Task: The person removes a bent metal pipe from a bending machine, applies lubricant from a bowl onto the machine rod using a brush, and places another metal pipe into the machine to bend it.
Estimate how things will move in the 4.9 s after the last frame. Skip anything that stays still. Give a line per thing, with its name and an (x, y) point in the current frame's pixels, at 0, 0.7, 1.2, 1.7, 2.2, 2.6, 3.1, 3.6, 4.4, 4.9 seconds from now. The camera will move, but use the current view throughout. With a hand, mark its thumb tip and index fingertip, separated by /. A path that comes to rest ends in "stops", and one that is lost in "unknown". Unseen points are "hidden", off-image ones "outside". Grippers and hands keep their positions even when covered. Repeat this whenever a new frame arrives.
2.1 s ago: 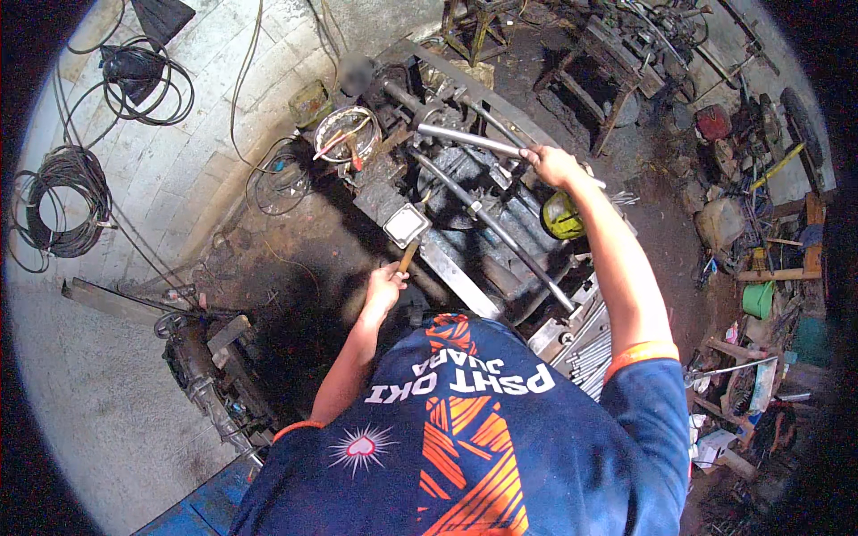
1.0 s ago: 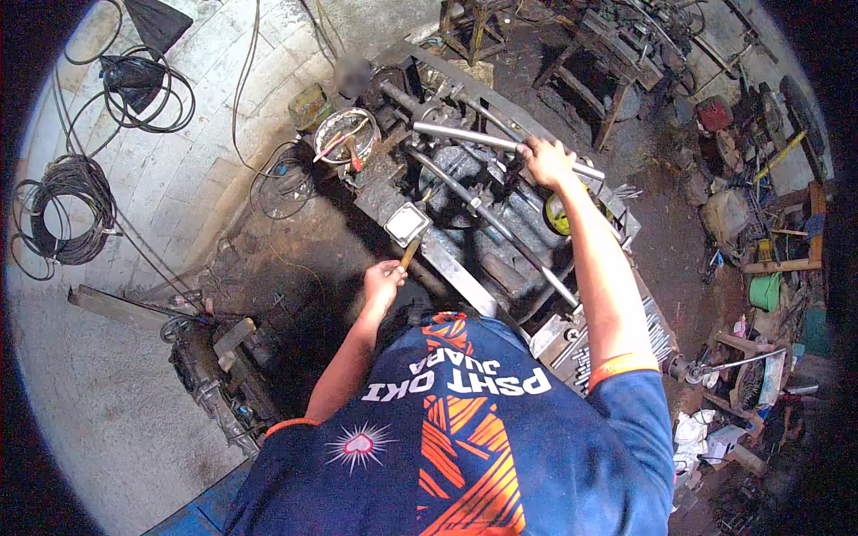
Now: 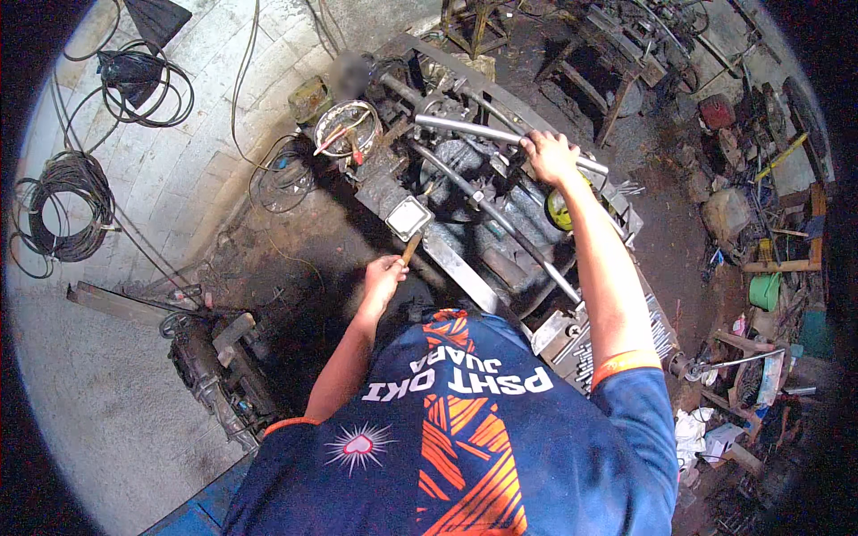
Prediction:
right hand: (524, 142)/(533, 136) (536, 167)/(531, 136) stops

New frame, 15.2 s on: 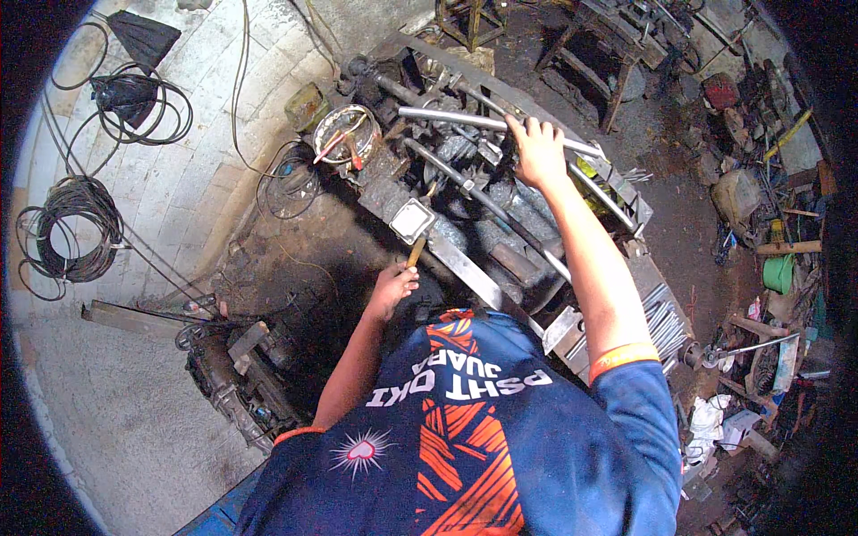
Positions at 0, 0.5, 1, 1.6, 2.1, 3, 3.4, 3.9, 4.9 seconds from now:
left hand: (413, 268)/(411, 266) (413, 269)/(409, 266) (414, 268)/(410, 265) (413, 269)/(412, 268) (412, 264)/(413, 266) (415, 252)/(415, 254) (416, 254)/(416, 255) (415, 255)/(416, 257) (385, 267)/(402, 262)
right hand: (528, 157)/(510, 116) (525, 156)/(507, 115) (526, 158)/(510, 116) (523, 159)/(507, 114) (515, 149)/(509, 114) (491, 123)/(524, 134) stops

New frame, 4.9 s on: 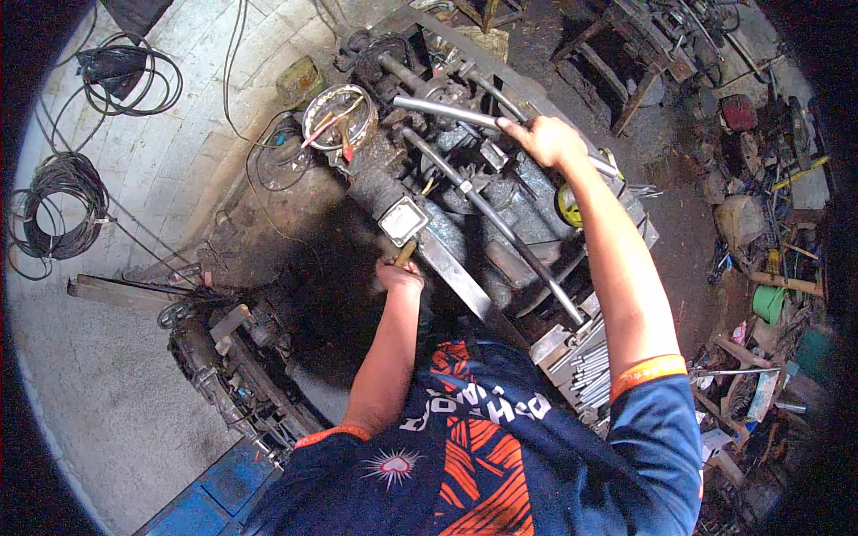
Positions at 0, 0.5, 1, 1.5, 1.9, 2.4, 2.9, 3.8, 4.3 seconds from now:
brass-colored switch lever: (405, 253) (402, 254) (404, 254) (399, 254) (400, 253) (396, 257) (409, 245) (441, 239) (443, 236)
left hand: (372, 262)/(390, 259) (375, 259)/(388, 257) (368, 252)/(381, 246) (374, 251)/(384, 244) (371, 254)/(383, 242) (368, 255)/(379, 246) (390, 235)/(402, 234) (476, 230)/(470, 232) (478, 228)/(471, 231)
right hand: (500, 123)/(536, 140) (493, 122)/(529, 136) (499, 123)/(535, 140) (488, 119)/(526, 134) (497, 122)/(532, 137) (487, 120)/(522, 130) (498, 124)/(533, 138) (502, 124)/(538, 142) (503, 125)/(540, 141)

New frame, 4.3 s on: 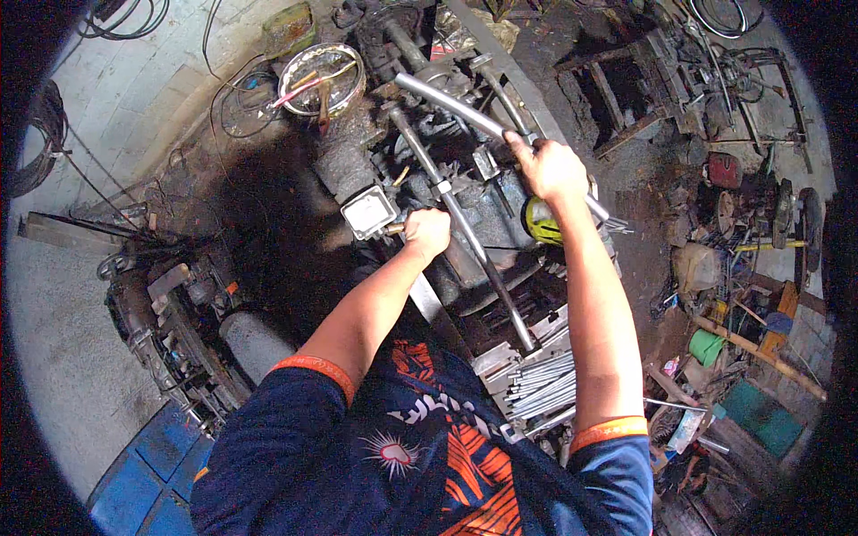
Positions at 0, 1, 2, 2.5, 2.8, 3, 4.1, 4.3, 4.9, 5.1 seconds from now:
brass-colored switch lever: (404, 228) (406, 225) (410, 224) (419, 218) (407, 216) stops
left hand: (443, 228)/(435, 230) (448, 226)/(439, 228) (371, 246)/(377, 219) (402, 231)/(413, 209) (408, 231)/(436, 211) (407, 236)/(437, 212) (412, 263)/(435, 216) stops
right hand: (507, 139)/(538, 163) (509, 136)/(542, 161) (509, 178)/(547, 145) (514, 186)/(549, 144) (513, 187)/(546, 147) (512, 187)/(545, 148) (511, 176)/(541, 138) stops

